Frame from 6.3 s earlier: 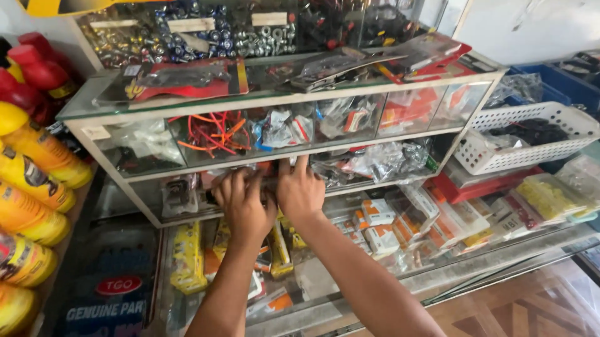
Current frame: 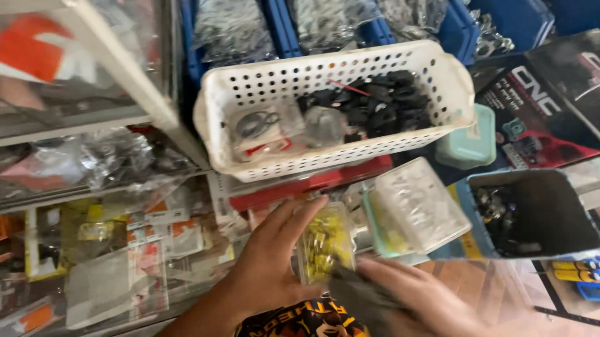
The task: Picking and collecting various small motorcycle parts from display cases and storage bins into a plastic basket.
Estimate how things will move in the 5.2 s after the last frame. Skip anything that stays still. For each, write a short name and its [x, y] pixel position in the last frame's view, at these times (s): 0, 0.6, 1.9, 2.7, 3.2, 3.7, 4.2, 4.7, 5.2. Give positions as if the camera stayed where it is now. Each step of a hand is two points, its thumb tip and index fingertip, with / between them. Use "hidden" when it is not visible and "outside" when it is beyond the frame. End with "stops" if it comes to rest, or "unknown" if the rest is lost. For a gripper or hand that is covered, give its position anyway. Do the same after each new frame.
dark grey cleaning rag: [366, 300] [302, 281] [165, 316] [229, 278] [228, 277] [215, 303] [448, 313] [491, 286] [394, 296]
clear box of yellow fuses: [325, 243] [231, 247] outside hidden hidden hidden hidden hidden hidden
stack of small clear plastic boxes: [415, 208] [415, 208] [415, 208] [415, 208] [415, 208] [415, 208] [415, 208] [394, 211] [158, 274]
blue tin with yellow stripe: [520, 215] [520, 215] [520, 215] [520, 215] [520, 215] [520, 215] [520, 215] [488, 214] [363, 239]
left hand: [330, 290]/[321, 194] [258, 292]/[234, 197] outside/[78, 261] outside outside unknown
right hand: [355, 311]/[340, 284] [304, 279]/[306, 246] [176, 318]/[141, 304] [232, 256]/[218, 234] [229, 253]/[218, 234] [245, 311]/[246, 270] [455, 306]/[454, 293] [498, 256]/[515, 227] unknown

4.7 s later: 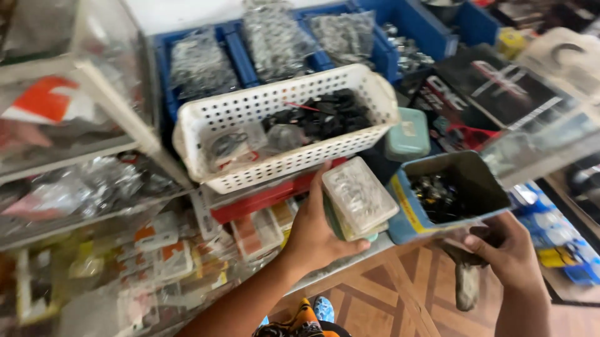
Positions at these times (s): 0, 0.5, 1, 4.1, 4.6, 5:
dark grey cleaning rag: [469, 262] [381, 283] [274, 309] [388, 206] [387, 206] [460, 194]
stack of small clear plastic boxes: [358, 198] [152, 285] outside hidden hidden hidden
blue tin with yellow stripe: [448, 195] [331, 234] [190, 281] outside stops
white perforated plastic basket: [286, 128] [286, 128] [286, 128] [286, 128] [328, 114] [320, 160]
left hand: [367, 240]/[319, 160] [193, 331]/[140, 240] outside [286, 189]/[248, 158] [278, 177]/[256, 180] unknown

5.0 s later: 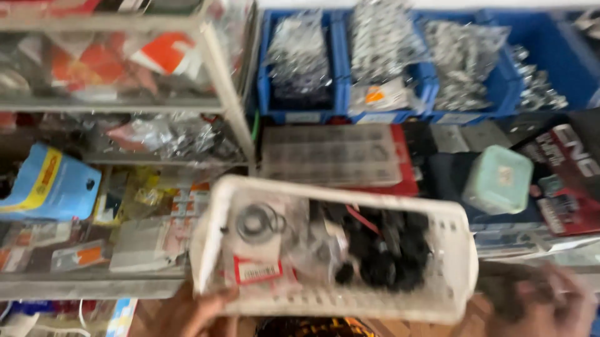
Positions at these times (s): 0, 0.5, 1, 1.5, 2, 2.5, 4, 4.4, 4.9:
dark grey cleaning rag: [506, 290] [484, 277] [447, 289] [261, 198] [245, 245] [259, 281] [235, 271] [274, 252] [269, 255]
white perforated plastic basket: [335, 188] [303, 249] stops
clear parts packet with red label: [257, 253] [257, 253] [261, 254] [308, 205] [197, 197] [140, 249] [122, 255] stops
clear parts packet with red label: hidden hidden hidden hidden [233, 245] [233, 245] [246, 231] [120, 252] [127, 248]
clear parts packet with red label: hidden hidden hidden hidden hidden hidden hidden [232, 249] [255, 240]
right hand: [509, 283]/[518, 276] [472, 268]/[476, 253] [439, 277]/[452, 260] [273, 261]/[268, 215] [253, 282]/[248, 259] [240, 288]/[242, 273] [253, 257]/[236, 225] [258, 255]/[256, 237] [270, 259]/[269, 234]

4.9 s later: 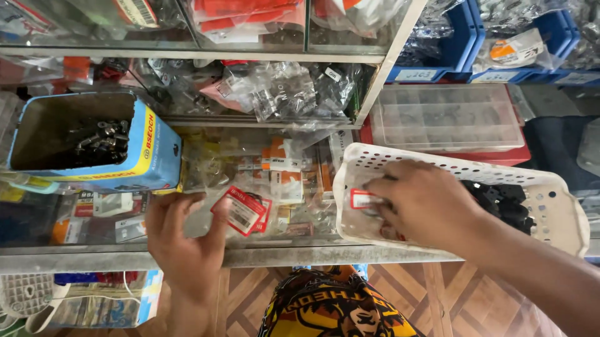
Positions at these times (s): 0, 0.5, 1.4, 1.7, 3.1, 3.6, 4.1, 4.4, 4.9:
dark grey cleaning rag: [437, 213] [454, 217] [387, 201] [384, 199] hidden hidden hidden [596, 239] [599, 252]
clear parts packet with red label: [238, 211] [250, 223] stops
clear parts packet with red label: [367, 199] [405, 208] [232, 206] [226, 211] [252, 225] hidden hidden hidden hidden
clear parts packet with red label: hidden hidden hidden hidden [398, 224] [221, 221] [226, 185] [233, 205] [233, 205]
clear parts packet with red label: hidden hidden hidden hidden hidden [408, 232] [408, 232] [408, 232] [378, 222]
left hand: [225, 201]/[204, 199] [396, 207]/[393, 186] [224, 201]/[210, 176] [222, 204]/[208, 187] [372, 229]/[387, 237] [207, 195]/[194, 185] [232, 183]/[207, 172] [257, 177]/[233, 155] [345, 194]/[347, 191]
right hand: [382, 218]/[375, 192] [410, 236]/[418, 179] [375, 223]/[374, 189] [382, 218]/[375, 189] [434, 202]/[454, 162] unknown

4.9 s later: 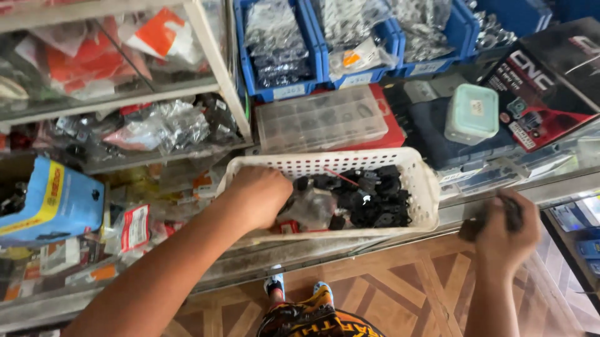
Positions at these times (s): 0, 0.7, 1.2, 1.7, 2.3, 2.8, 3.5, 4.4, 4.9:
dark grey cleaning rag: [497, 217] [458, 244] [379, 188] [413, 237] [490, 230] [423, 253] [410, 250] [479, 194] [469, 191]
clear parts packet with red label: [287, 226] [305, 180] [350, 223] [362, 195] [350, 173] [345, 175] [333, 198] [174, 219] [174, 219]
left hand: [262, 206]/[265, 203] [270, 165]/[284, 168] [327, 216]/[345, 209] [320, 202]/[320, 162] [341, 200]/[357, 212] [344, 208]/[366, 218] [312, 218]/[312, 219] [244, 309]/[239, 286] unknown
right hand: [495, 200]/[499, 193] [460, 216]/[458, 205] [373, 177]/[376, 156] [390, 218]/[395, 200] [497, 216]/[520, 180] [380, 250]/[412, 181] [405, 210]/[393, 203] [468, 186]/[467, 185] [458, 181]/[459, 179]

